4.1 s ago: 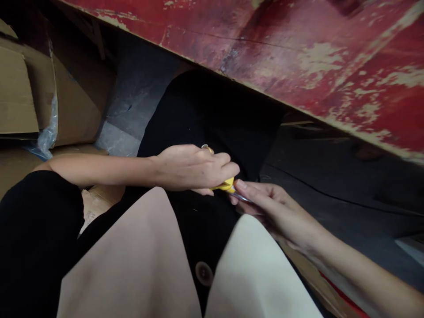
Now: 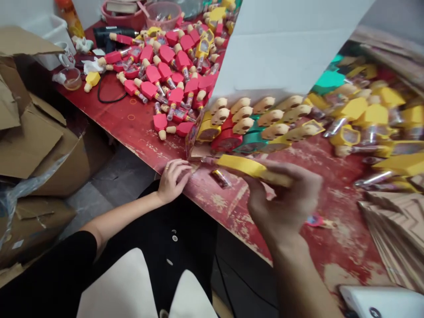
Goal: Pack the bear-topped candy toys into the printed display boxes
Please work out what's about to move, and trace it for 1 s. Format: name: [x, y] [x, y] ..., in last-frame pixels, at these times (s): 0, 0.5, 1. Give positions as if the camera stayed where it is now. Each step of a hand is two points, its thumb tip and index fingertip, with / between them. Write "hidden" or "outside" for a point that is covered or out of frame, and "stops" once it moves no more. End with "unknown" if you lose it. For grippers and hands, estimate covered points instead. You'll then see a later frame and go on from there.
yellow bear-topped candy toy: [242, 166] [211, 138] hidden
right hand: [239, 178]/[264, 168] [226, 144]/[221, 132] unknown

